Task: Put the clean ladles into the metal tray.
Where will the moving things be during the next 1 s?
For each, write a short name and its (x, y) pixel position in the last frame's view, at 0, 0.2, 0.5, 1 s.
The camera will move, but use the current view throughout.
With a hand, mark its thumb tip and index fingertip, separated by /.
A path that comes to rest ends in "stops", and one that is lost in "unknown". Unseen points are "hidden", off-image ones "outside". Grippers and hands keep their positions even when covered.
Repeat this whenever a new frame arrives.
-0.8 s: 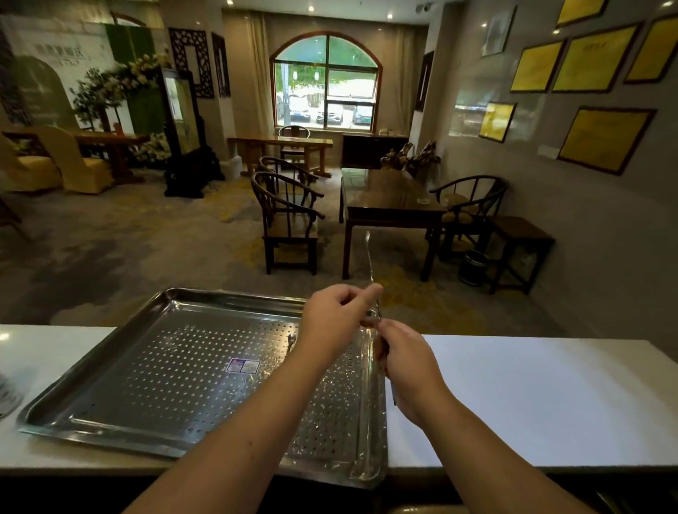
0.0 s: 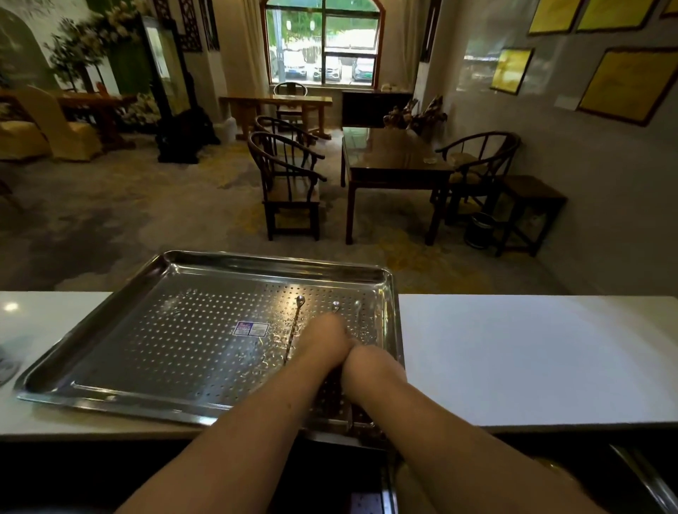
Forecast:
left hand: (356, 340)/(349, 346) (322, 338)/(315, 344) (308, 345)/(307, 349) (316, 346)/(312, 351)

